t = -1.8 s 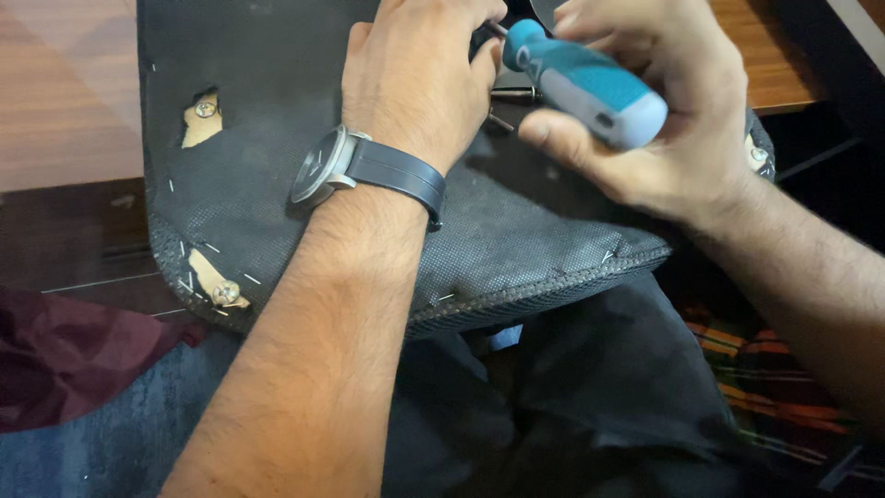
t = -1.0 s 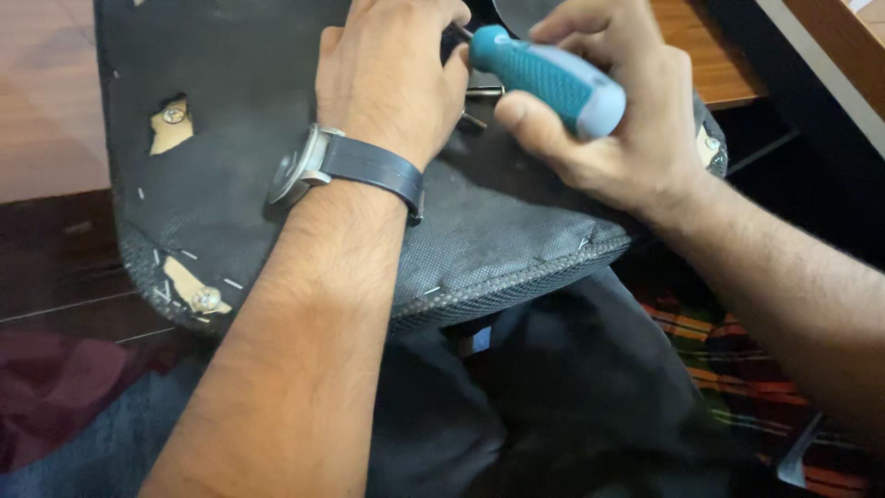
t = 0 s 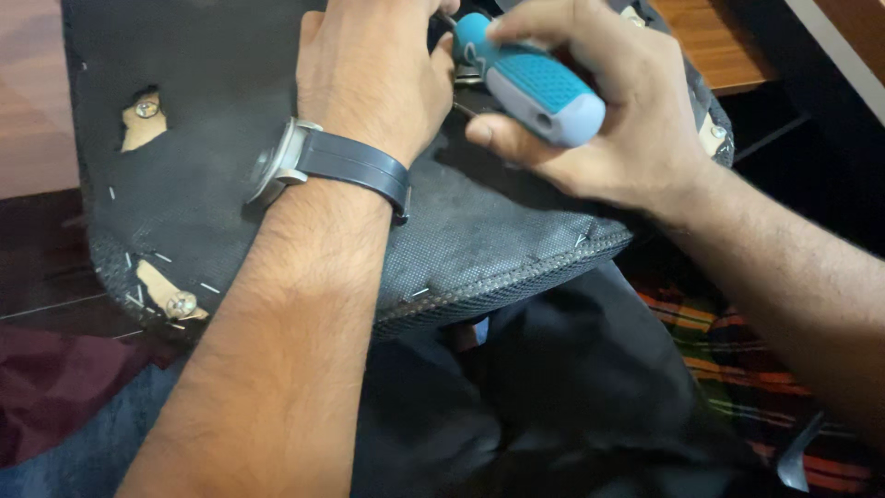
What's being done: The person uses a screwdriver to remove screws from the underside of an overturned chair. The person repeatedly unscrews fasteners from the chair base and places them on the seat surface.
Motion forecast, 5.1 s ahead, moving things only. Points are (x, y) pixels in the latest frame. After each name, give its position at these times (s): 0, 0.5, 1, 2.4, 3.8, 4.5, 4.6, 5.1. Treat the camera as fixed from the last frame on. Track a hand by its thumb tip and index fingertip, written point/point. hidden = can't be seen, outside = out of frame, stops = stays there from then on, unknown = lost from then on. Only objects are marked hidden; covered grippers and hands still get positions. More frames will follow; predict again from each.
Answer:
teal and grey screwdriver: (514, 72) (531, 44) (512, 55) (524, 45) (511, 59) (510, 69) (496, 67) (501, 56)
left hand: (460, 43)/(448, 5) (468, 40)/outside (453, 45)/outside (451, 40)/outside (453, 55)/(441, 6) (452, 49)/(425, 11) (444, 52)/(429, 14) (446, 48)/(442, 24)
right hand: (494, 144)/(521, 46) (497, 96)/(546, 27) (501, 109)/(508, 11) (481, 78)/(531, 14) (472, 118)/(478, 26) (477, 121)/(502, 18) (476, 137)/(488, 20) (480, 106)/(516, 40)

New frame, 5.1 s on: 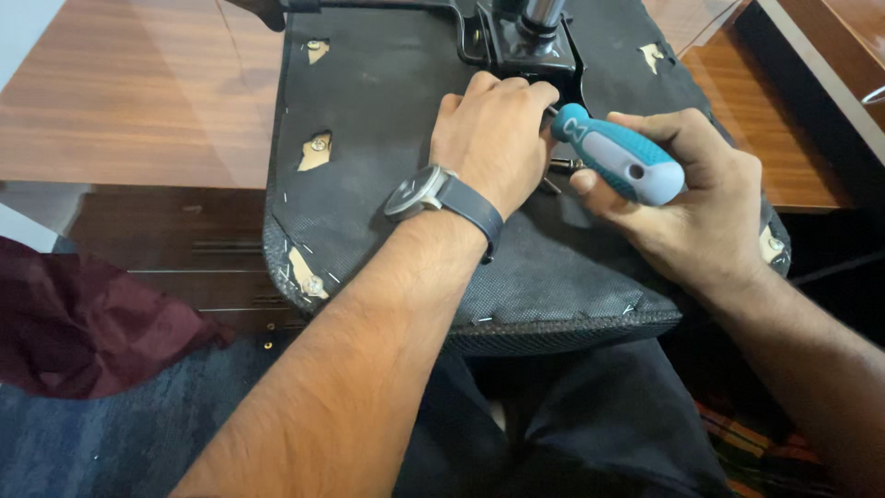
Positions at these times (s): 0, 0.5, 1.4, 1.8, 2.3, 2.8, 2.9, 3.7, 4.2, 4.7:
teal and grey screwdriver: (603, 147) (635, 126) (632, 120) (603, 132) (581, 144) (609, 139) (620, 135) (597, 152) (593, 152) (590, 156)
left hand: (551, 129)/(550, 109) (565, 116)/(550, 102) (567, 117)/(554, 86) (557, 125)/(550, 92) (532, 137)/(544, 98) (541, 120)/(543, 100) (544, 128)/(545, 93) (542, 124)/(541, 112) (536, 123)/(538, 114) (537, 134)/(538, 116)
right hand: (578, 183)/(617, 135) (630, 137)/(669, 84) (649, 133)/(703, 100) (595, 176)/(653, 108) (547, 167)/(556, 100) (556, 152)/(583, 105) (559, 145)/(601, 104) (555, 167)/(562, 119) (546, 159)/(559, 117) (551, 169)/(556, 116)

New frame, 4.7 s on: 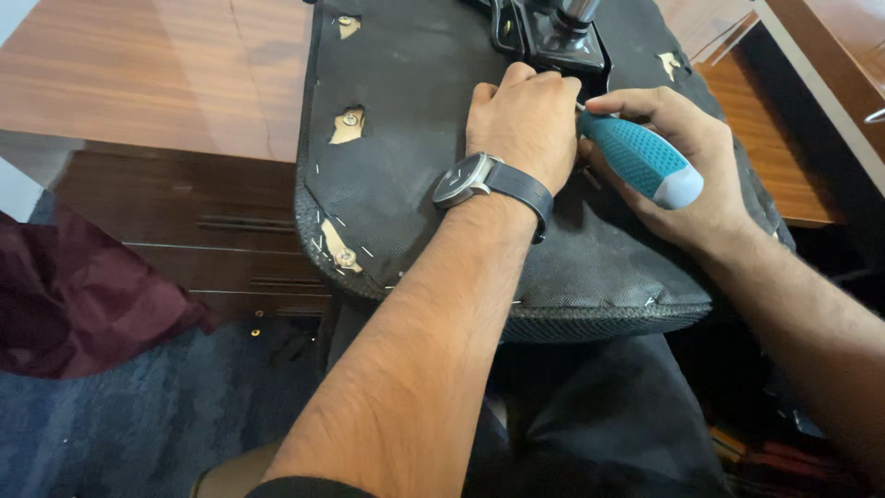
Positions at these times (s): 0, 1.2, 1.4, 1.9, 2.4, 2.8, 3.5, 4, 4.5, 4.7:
teal and grey screwdriver: (625, 149) (649, 137) (653, 137) (638, 133) (654, 128) (656, 133) (676, 128) (652, 107) (679, 105) (680, 110)
left hand: (566, 127)/(568, 109) (577, 121)/(577, 101) (573, 121)/(575, 96) (570, 113)/(571, 105) (574, 115)/(581, 82) (583, 119)/(571, 95) (599, 104)/(575, 93) (573, 99)/(569, 76) (591, 95)/(566, 91) (604, 97)/(575, 90)
right hand: (584, 160)/(595, 107) (590, 145)/(624, 96) (592, 155)/(625, 97) (588, 154)/(609, 102) (595, 146)/(637, 102) (596, 143)/(627, 96) (626, 142)/(654, 85) (616, 136)/(656, 80) (630, 125)/(663, 70) (629, 119)/(671, 80)

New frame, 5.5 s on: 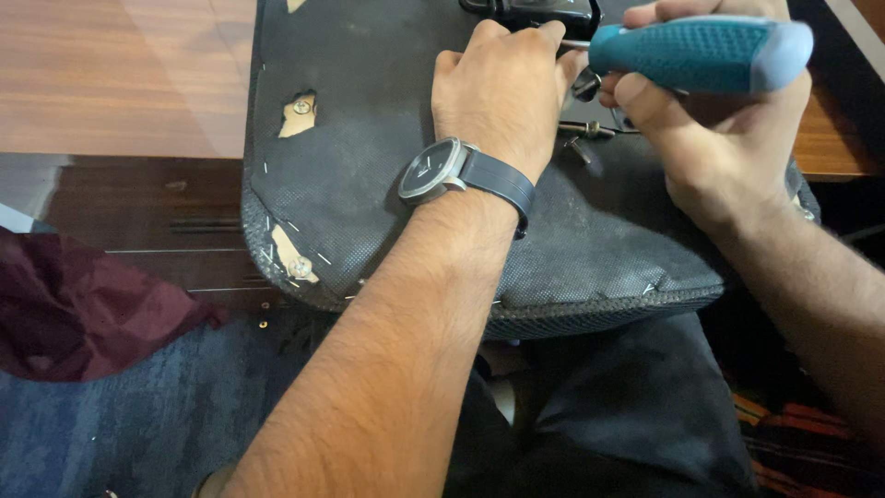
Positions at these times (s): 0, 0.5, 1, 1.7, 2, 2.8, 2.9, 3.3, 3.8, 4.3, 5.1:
teal and grey screwdriver: (672, 53) (672, 51) (668, 51) (650, 75) (647, 92) (620, 107) (622, 109) (645, 109) (639, 128) (645, 116) (627, 118)
left hand: (585, 58)/(555, 45) (580, 62)/(558, 49) (583, 57)/(556, 47) (571, 70)/(562, 38) (559, 80)/(562, 44) (556, 79)/(563, 45) (555, 83)/(557, 46) (579, 90)/(544, 42) (570, 91)/(537, 33) (573, 83)/(549, 73) (550, 67)/(528, 76)
right hand: (625, 101)/(670, 35) (623, 92)/(686, 41) (619, 95)/(664, 43) (595, 122)/(653, 47) (579, 126)/(642, 52) (560, 135)/(611, 55) (565, 141)/(610, 56) (603, 151)/(640, 73) (622, 169)/(628, 101) (632, 148)/(656, 81) (606, 164)/(637, 83)

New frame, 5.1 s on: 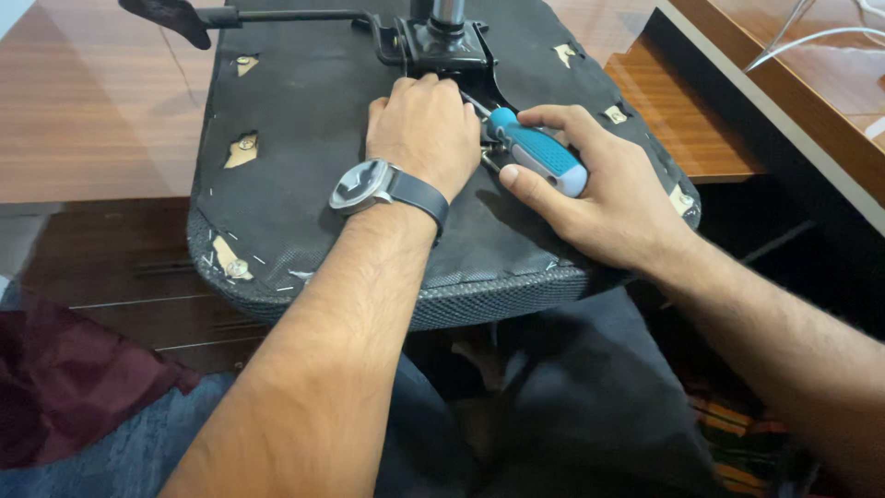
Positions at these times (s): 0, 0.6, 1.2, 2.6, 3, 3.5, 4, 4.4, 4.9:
teal and grey screwdriver: (523, 141) (533, 127) (544, 138) (582, 128) (578, 133) (569, 138) (551, 148) (545, 135) (557, 131)
left hand: (464, 105)/(449, 114) (466, 100)/(446, 118) (459, 99)/(460, 81) (441, 67)/(435, 62) (441, 64)/(436, 65) (445, 70)/(441, 66) (451, 102)/(449, 97) (450, 109)/(455, 95) (460, 95)/(438, 93)
right hand: (511, 179)/(528, 112) (533, 158)/(558, 108) (539, 165)/(563, 118) (610, 133)/(625, 120) (595, 138)/(618, 126) (582, 146)/(606, 128) (553, 168)/(588, 137) (558, 140)/(580, 129) (588, 141)/(602, 117)

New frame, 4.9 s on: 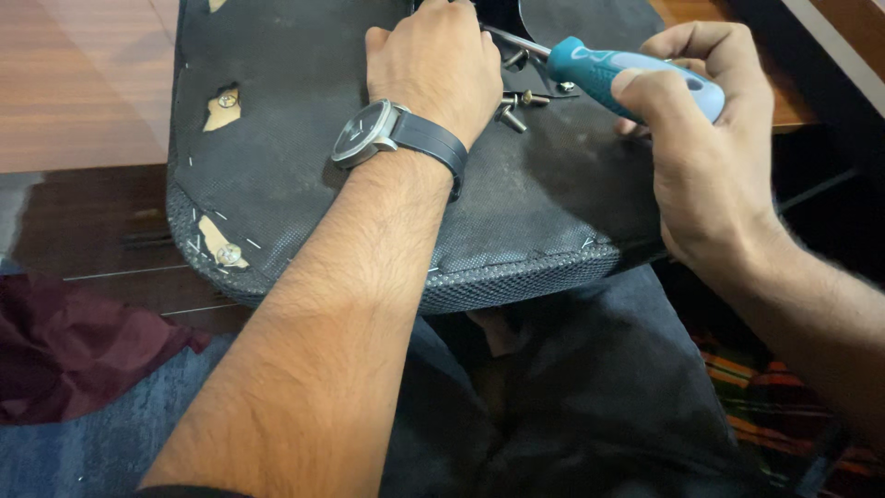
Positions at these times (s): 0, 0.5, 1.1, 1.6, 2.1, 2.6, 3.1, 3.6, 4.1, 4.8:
teal and grey screwdriver: (600, 72) (640, 48) (643, 50) (617, 56) (593, 80) (564, 106) (566, 99) (577, 98) (573, 99) (570, 96)
left hand: (483, 37)/(458, 36) (465, 28)/(455, 36) (462, 33)/(455, 42) (466, 35)/(457, 47) (464, 41)/(458, 41) (487, 52)/(467, 47) (470, 48)/(460, 41) stops
right hand: (640, 82)/(656, 54) (711, 37)/(733, 18) (690, 70)/(738, 31) (671, 43)/(673, 43) (624, 113)/(666, 78) (592, 138)/(604, 79) (605, 101)/(617, 79) (641, 78)/(616, 83) (590, 119)/(604, 77) (598, 115)/(607, 79)

